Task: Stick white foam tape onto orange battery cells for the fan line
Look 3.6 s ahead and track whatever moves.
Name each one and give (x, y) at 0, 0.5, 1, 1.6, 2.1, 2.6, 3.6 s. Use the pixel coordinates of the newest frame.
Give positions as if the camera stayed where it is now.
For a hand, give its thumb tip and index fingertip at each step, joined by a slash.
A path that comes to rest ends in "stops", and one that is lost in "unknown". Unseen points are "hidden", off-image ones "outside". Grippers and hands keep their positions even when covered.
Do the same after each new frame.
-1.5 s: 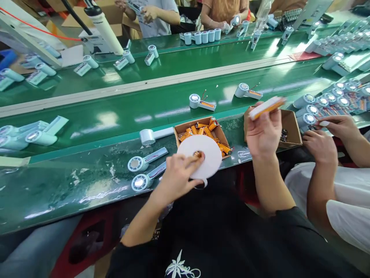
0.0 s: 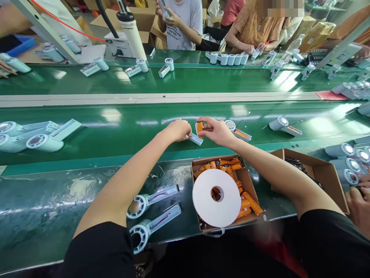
white foam tape roll: (216, 196) (216, 196) (216, 196) (204, 203) (155, 197) (191, 205) (218, 201)
orange battery cell: (199, 128) (196, 136) (218, 150) stops
light blue handheld fan housing: (191, 136) (187, 135) (201, 147) (250, 197) stops
orange battery cell: hidden hidden hidden hidden hidden (243, 203) (304, 199)
left hand: (185, 138)/(186, 138) (190, 130)/(192, 130) (203, 139)/(205, 135) (201, 234)/(207, 217) (168, 223)/(160, 214) (173, 231)/(197, 218) (224, 229)/(228, 209)
right hand: (199, 135)/(195, 122) (198, 139)/(194, 134) (216, 144)/(209, 133) (237, 268)/(226, 242) (229, 181)/(219, 176) (243, 214)/(237, 211) (300, 212)/(293, 185)

